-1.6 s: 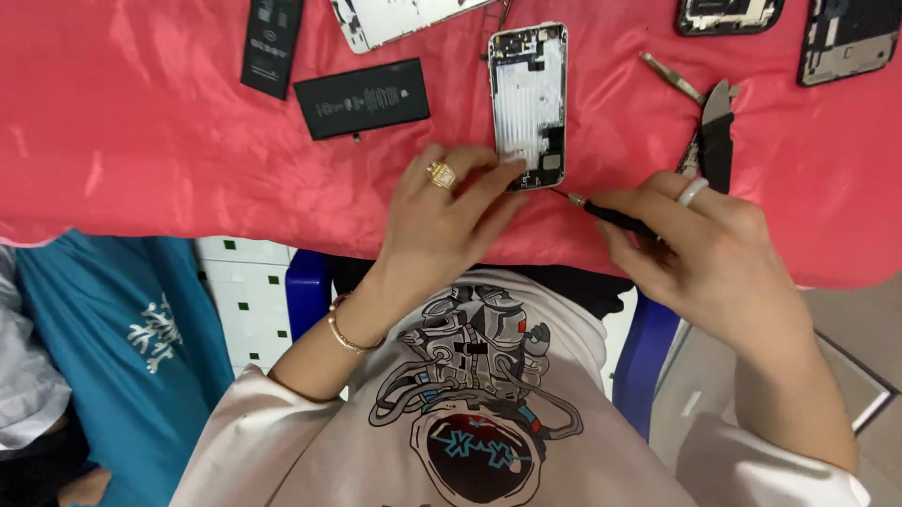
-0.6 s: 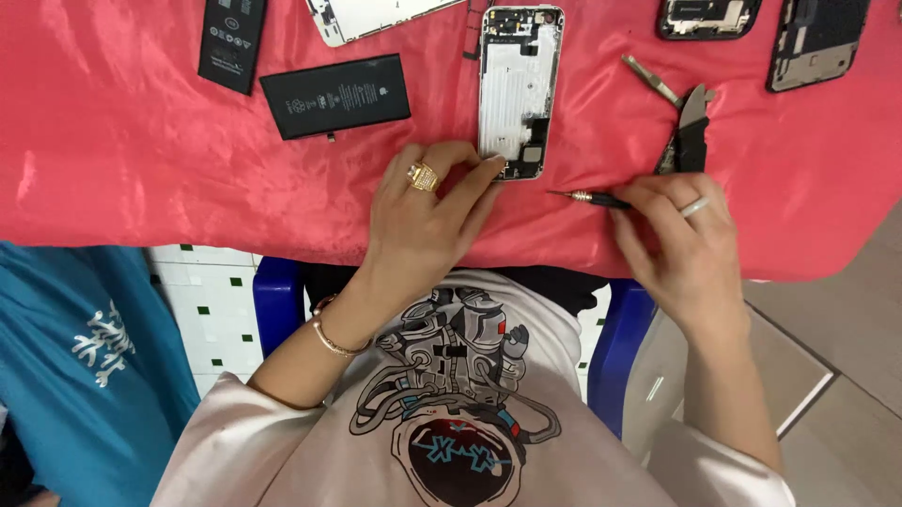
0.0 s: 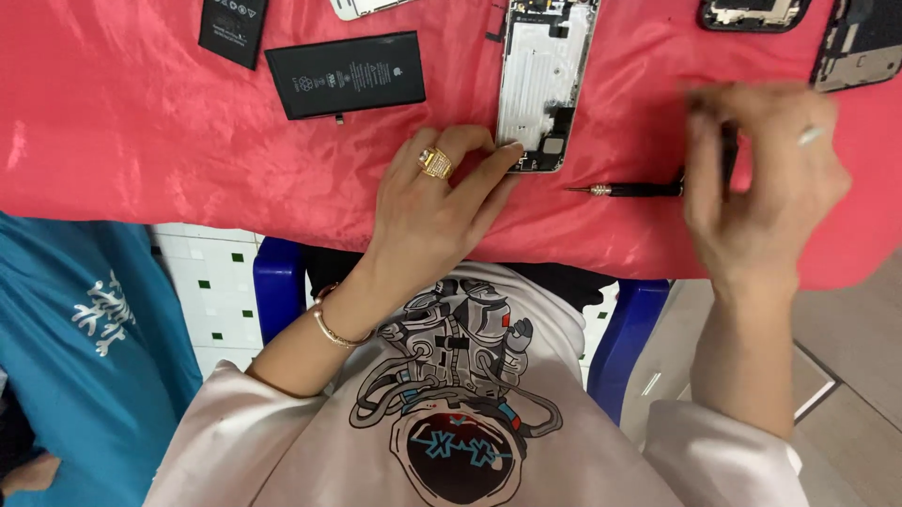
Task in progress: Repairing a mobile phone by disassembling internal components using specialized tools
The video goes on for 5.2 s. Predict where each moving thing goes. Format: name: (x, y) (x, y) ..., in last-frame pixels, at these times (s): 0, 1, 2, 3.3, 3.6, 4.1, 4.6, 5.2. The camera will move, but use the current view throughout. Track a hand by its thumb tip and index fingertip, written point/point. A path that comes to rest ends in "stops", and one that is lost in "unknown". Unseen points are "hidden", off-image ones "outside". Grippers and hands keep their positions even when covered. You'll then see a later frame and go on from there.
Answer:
metal tweezers: (698, 96) (588, 165) (594, 163) (573, 162) (614, 155) outside outside (713, 72)
small black loudspeaker module: (554, 141) (548, 133) (551, 123) (540, 121) (538, 123) (530, 114) (525, 115) (553, 144)
left hand: (518, 170)/(513, 144) (513, 159)/(514, 134) (535, 126)/(540, 109) (515, 120)/(518, 116) (515, 124)/(515, 123) (506, 130)/(502, 119) (498, 129)/(503, 113) (529, 161)/(532, 146)
right hand: (700, 112)/(691, 105) (599, 176)/(597, 157) (611, 176)/(611, 149) (582, 161)/(581, 148) (633, 155)/(635, 148) outside outside (727, 74)/(729, 64)

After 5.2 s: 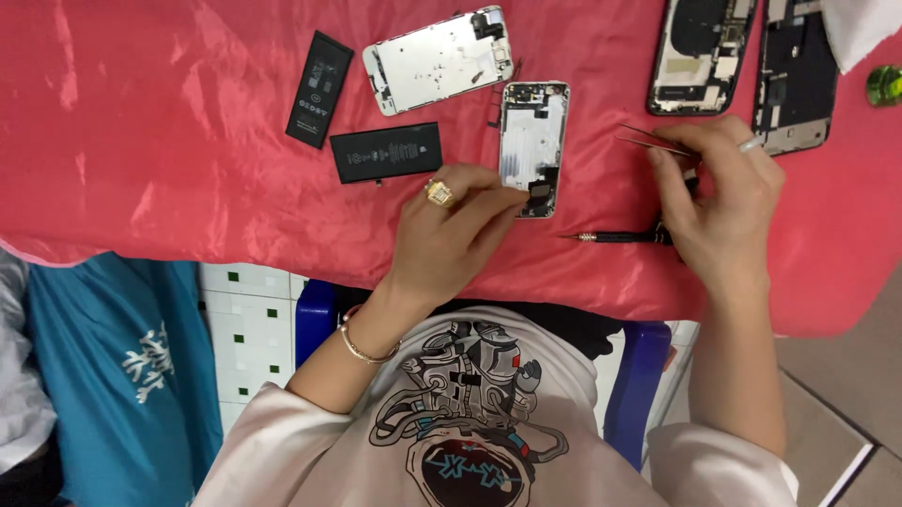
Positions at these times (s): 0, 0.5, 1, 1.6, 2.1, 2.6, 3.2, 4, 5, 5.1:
black-handled pry knife: (688, 180) (688, 180) (688, 180) (688, 180) (688, 180) (688, 180) (688, 180) (691, 190) (706, 209) (661, 224)
small black loudspeaker module: (538, 193) (545, 164) (536, 147) (530, 141) stops
left hand: (517, 202)/(517, 191) (534, 175)/(536, 163) (526, 164)/(533, 143) (529, 182)/(541, 169) (523, 193)/(524, 168) (524, 188)/(520, 172) (513, 174)/(505, 179) (515, 200)/(509, 187) (503, 190)/(503, 182) (505, 187)/(505, 179)
right hand: (661, 141)/(660, 134) (656, 152)/(663, 143) (655, 141)/(661, 137) (647, 139)/(651, 136) (643, 137)/(651, 136) (641, 139)/(649, 138) (642, 142)/(650, 136) (682, 202)/(707, 179) (702, 217)/(700, 208) (659, 222)/(655, 220)

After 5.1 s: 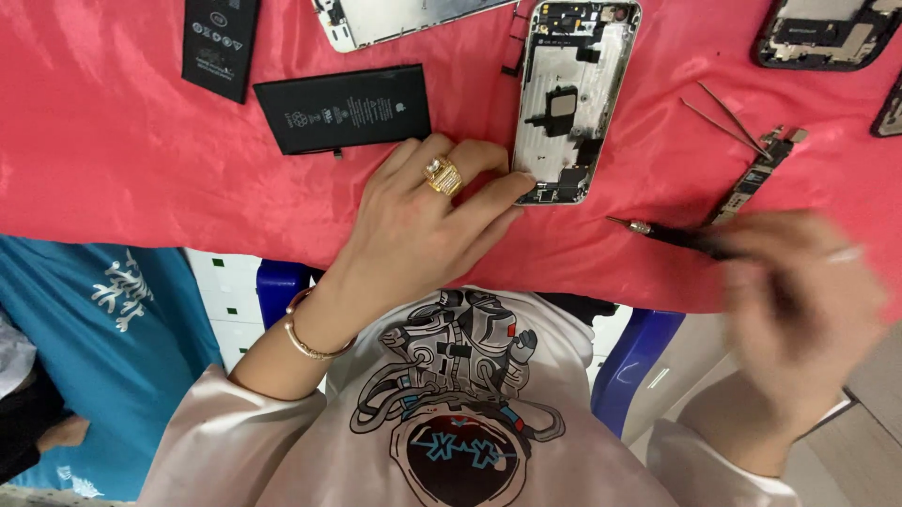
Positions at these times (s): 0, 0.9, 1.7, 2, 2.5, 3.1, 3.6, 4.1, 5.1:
open silver phone housing: (571, 104) (571, 104) (571, 104) (571, 104) (571, 104) (571, 104) (571, 104) (571, 104) (602, 100)
black-handled pry knife: (733, 248) (620, 233) (630, 217) (633, 225) (649, 237) (658, 218) (659, 216) (664, 210) (661, 143)
left hand: (520, 189)/(522, 180) (523, 183)/(525, 176) (521, 183)/(522, 177) (529, 183)/(528, 178) (535, 194)/(537, 183) (539, 205)/(538, 189) (543, 210)/(545, 187) (548, 211)/(550, 187) (540, 182)/(546, 163)
right hand: (734, 249)/(725, 240) (620, 246)/(612, 216) (633, 231)/(625, 203) (631, 232)/(630, 210) (634, 249)/(631, 219) (638, 230)/(635, 213) (660, 215)/(640, 209) (656, 226)/(644, 200) (659, 166)/(630, 158)

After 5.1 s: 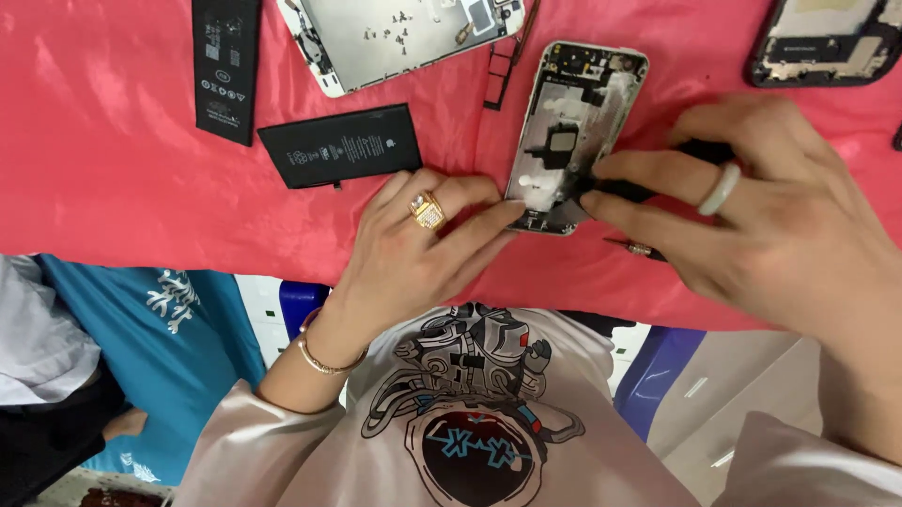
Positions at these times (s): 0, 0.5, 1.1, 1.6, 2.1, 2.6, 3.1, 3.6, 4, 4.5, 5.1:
black-handled pry knife: (626, 183) (631, 205) (635, 218) (636, 220) (637, 222) (619, 246) (601, 262) stops
left hand: (513, 219)/(515, 202) (511, 216)/(517, 199) (516, 220)/(518, 204) (518, 228)/(521, 210) (523, 233)/(524, 213) (521, 244)/(523, 221) (515, 254)/(513, 224) (511, 255)/(509, 228) (514, 250)/(512, 224) stops
right hand: (625, 205)/(597, 197) (624, 199)/(596, 202) (630, 222)/(610, 204) (631, 227)/(616, 216) (633, 223)/(615, 222) (618, 247)/(603, 239) (598, 259)/(579, 250) (609, 258)/(582, 258) (609, 255)/(583, 249) (601, 269)/(591, 252) (596, 268)/(590, 251)

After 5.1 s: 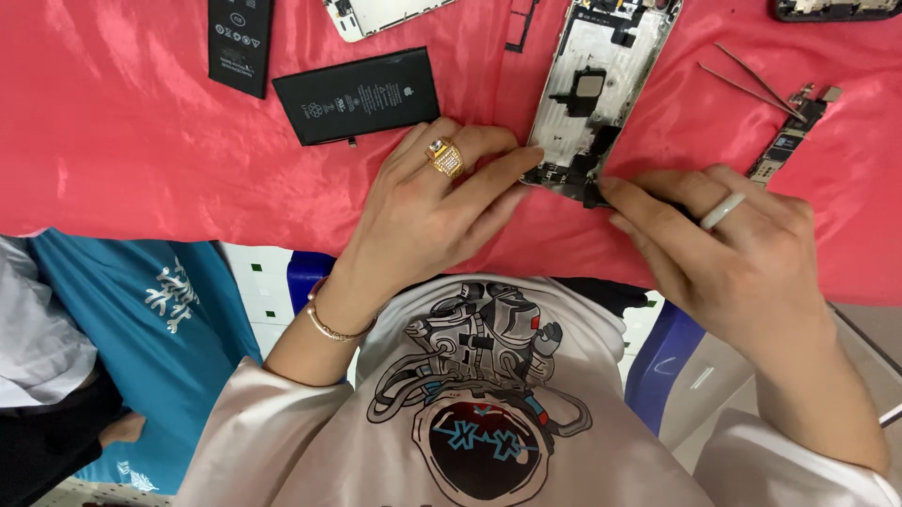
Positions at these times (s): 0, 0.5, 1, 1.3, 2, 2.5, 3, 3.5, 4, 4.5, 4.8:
open silver phone housing: (599, 89) (592, 88) (595, 85) (585, 85) (577, 87) (575, 92) (578, 103) (574, 100) (591, 164) (577, 170) (579, 173)
black-handled pry knife: (629, 197) (613, 200) (620, 139) (596, 103) (579, 112) (574, 118) (582, 117) (583, 124) (597, 151) stops
left hand: (528, 179)/(535, 150) (514, 178)/(526, 151) (524, 177)/(523, 166) (518, 180)/(514, 168) (516, 175)/(514, 165) (521, 184)/(518, 168) (524, 188)/(521, 166) (511, 193)/(489, 141) (510, 215)/(512, 131) (497, 211)/(505, 126) (492, 212)/(503, 129)
right hand: (617, 203)/(610, 184) (604, 206)/(588, 188) (623, 153)/(607, 124) (586, 129)/(564, 115) (584, 102)/(564, 115) (582, 103)/(560, 111) (588, 123)/(574, 111) (584, 149)/(579, 98) (592, 168)/(603, 123) stops

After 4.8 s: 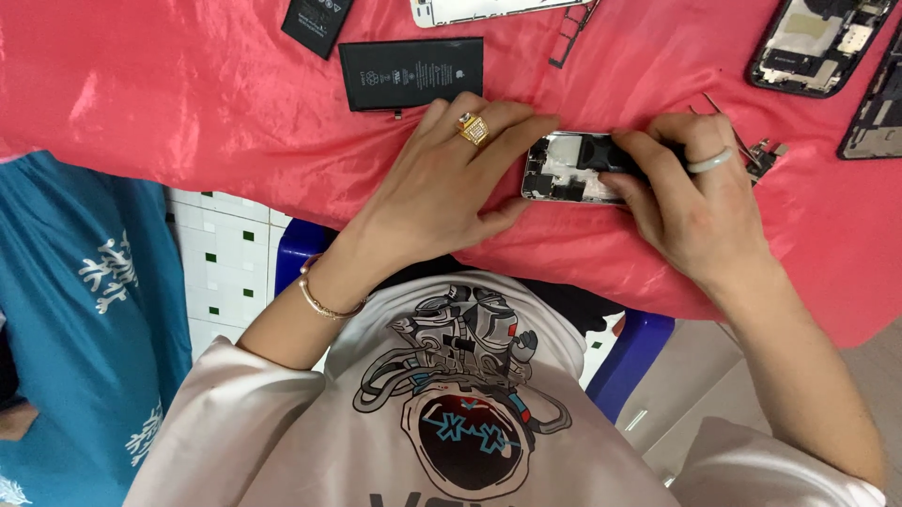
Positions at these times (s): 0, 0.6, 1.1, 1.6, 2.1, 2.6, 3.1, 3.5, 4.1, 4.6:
open silver phone housing: (606, 168) (610, 166) (610, 168) (608, 168) (609, 168) (612, 168) (621, 166) (620, 167) (619, 167) (627, 208)
black-handled pry knife: (616, 154) (621, 152) (619, 154) (617, 155) (616, 156) (621, 161) (625, 171) (627, 175) (613, 189) (694, 226)
left hand: (522, 196)/(551, 121) (523, 191)/(554, 121) (524, 191)/(555, 124) (526, 190)/(558, 124) (528, 190)/(561, 136) (531, 188)/(553, 143) (548, 186)/(552, 154) (549, 186)/(554, 149) (547, 186)/(576, 118) (587, 249)/(600, 182)
right hand: (610, 168)/(625, 129) (614, 170)/(629, 127) (614, 173)/(629, 127) (613, 173)/(626, 131) (613, 175)/(629, 133) (620, 179)/(633, 138) (625, 185)/(640, 145) (628, 193)/(641, 154) (615, 205)/(628, 166) (696, 246)/(692, 190)

